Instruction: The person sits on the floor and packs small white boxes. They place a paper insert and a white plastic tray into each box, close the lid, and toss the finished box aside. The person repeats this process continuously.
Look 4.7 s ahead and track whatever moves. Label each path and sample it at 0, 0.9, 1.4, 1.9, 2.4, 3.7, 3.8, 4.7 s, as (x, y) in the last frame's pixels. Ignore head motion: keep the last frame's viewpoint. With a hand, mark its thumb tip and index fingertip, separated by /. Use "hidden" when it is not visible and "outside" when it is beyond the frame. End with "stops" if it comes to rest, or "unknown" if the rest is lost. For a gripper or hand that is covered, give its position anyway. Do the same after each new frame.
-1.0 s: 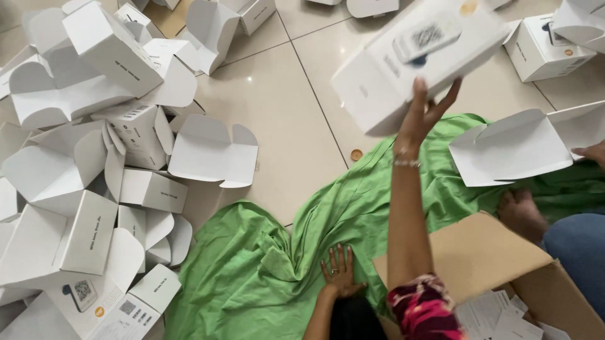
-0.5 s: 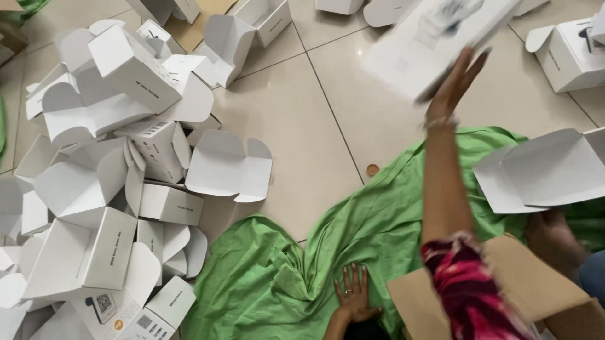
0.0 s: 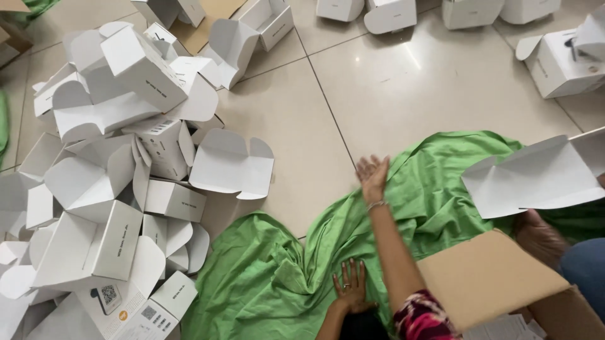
open empty white box: (91, 247) (91, 247) (65, 254) (157, 305) outside outside stops
left hand: (383, 308)/(362, 263) (291, 301)/(289, 291) (99, 286)/(84, 261) (230, 339)/(228, 333) outside outside stops
right hand: (390, 157)/(372, 155) (282, 301)/(292, 282) outside (302, 316)/(304, 299) outside outside outside outside

